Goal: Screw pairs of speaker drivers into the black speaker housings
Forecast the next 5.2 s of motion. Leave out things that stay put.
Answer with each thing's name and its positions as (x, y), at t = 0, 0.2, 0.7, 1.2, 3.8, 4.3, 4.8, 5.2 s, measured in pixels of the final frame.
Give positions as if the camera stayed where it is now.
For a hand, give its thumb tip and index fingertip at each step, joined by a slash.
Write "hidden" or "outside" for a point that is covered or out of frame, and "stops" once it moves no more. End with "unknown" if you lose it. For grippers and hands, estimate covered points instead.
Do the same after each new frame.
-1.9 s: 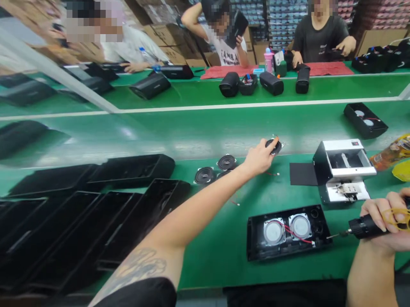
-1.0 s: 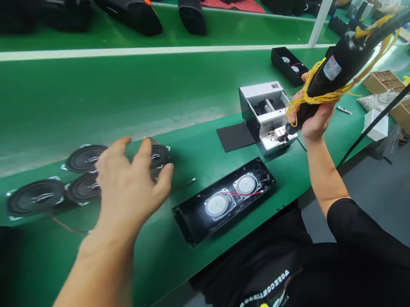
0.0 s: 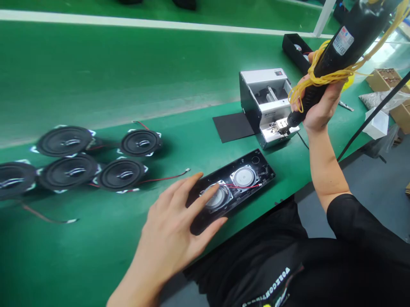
black electric screwdriver with yellow cord: (336, 55) (332, 53) (326, 57) (328, 57) hidden hidden (346, 97) (340, 80)
black speaker housing: (224, 191) (224, 191) (226, 191) (229, 189) (228, 190) (225, 192) (217, 196) (217, 195)
left hand: (218, 211)/(219, 186) (216, 210)/(218, 188) (216, 211)/(219, 187) (218, 212)/(221, 181) (228, 214)/(225, 191) (225, 214)/(225, 193) (206, 219)/(207, 195) (202, 222)/(204, 194)
right hand: (356, 75)/(309, 48) (353, 78)/(303, 59) (341, 69)/(298, 62) (350, 66)/(297, 73) unknown

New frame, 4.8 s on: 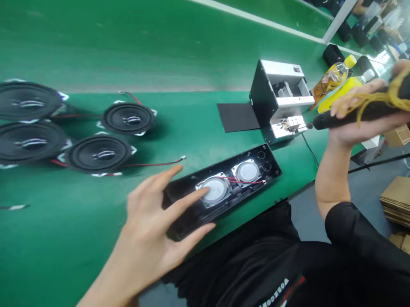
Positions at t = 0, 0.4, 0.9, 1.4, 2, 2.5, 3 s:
black electric screwdriver with yellow cord: (375, 104) (371, 88) (365, 89) (369, 99) (363, 87) (318, 126) (199, 228)
black speaker housing: (221, 189) (219, 189) (219, 189) (221, 188) (220, 188) (228, 185) (227, 183)
left hand: (201, 214)/(210, 186) (196, 217)/(209, 185) (196, 213)/(209, 185) (198, 210)/(209, 185) (201, 209)/(210, 184) (212, 210)/(210, 190) (221, 212)/(215, 190)
right hand: (400, 100)/(331, 91) (380, 95)/(337, 77) (365, 110)/(329, 90) (373, 115)/(347, 82) (372, 93)/(330, 95) unknown

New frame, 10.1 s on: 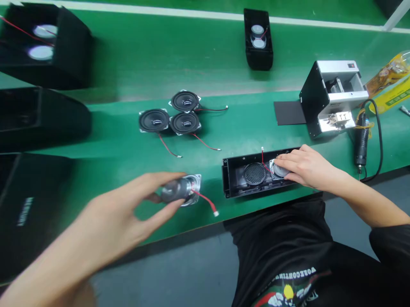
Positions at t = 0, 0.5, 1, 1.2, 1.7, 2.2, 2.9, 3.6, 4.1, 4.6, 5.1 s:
black electric screwdriver with yellow cord: (362, 138) (362, 138) (362, 138) (362, 138) (362, 138) (362, 138) (362, 138) (361, 134) (389, 146) stops
round speaker driver with wire: (183, 190) (251, 175) (257, 171) (258, 170) (258, 171) (258, 172) (257, 169) (276, 161) stops
left hand: (180, 196)/(189, 181) (252, 179)/(252, 167) (255, 178)/(255, 171) (257, 179)/(257, 170) (255, 179)/(257, 171) (257, 179)/(258, 171) (261, 184)/(263, 167) (280, 188)/(282, 160) (278, 172)/(277, 159) stops
right hand: (283, 175)/(273, 162) (280, 176)/(274, 163) (279, 175)/(275, 163) (280, 175)/(275, 163) (280, 176)/(275, 164) (281, 175)/(275, 164) (280, 178)/(277, 164) (352, 139)/(359, 134) outside/(388, 123) outside/(390, 127) outside/(372, 111)

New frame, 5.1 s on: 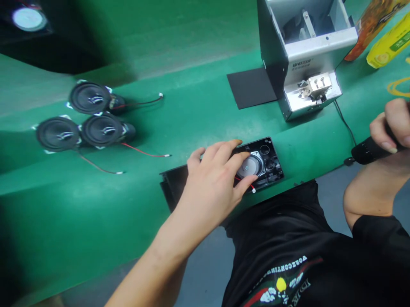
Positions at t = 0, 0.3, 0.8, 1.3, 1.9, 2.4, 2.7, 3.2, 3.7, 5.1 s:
black electric screwdriver with yellow cord: (388, 143) (406, 99) hidden outside hidden hidden hidden hidden (292, 81) (266, 65)
black speaker housing: (222, 176) (217, 175) (231, 164) (233, 165) (233, 164) (233, 164) (234, 165) (235, 165) (236, 168) (239, 168)
round speaker driver with wire: (250, 166) (263, 158) stops
left hand: (249, 170)/(248, 155) (242, 189)/(248, 160) (249, 178)/(254, 155) (252, 177)/(258, 156) (253, 174)/(256, 156) (252, 175)/(257, 156) (255, 173)/(256, 156) stops

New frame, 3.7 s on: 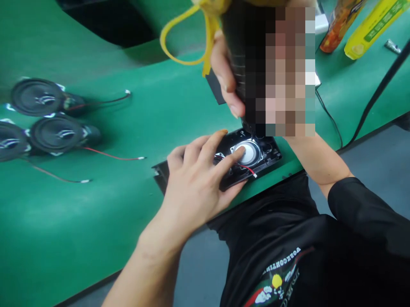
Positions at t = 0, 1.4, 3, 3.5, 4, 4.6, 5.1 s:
black electric screwdriver with yellow cord: (250, 60) (214, 39) hidden hidden hidden hidden hidden
black speaker housing: (218, 165) (221, 166) (211, 173) (211, 173) (211, 173) (214, 165) (230, 159)
left hand: (243, 173)/(242, 151) (243, 173)/(242, 151) outside unknown

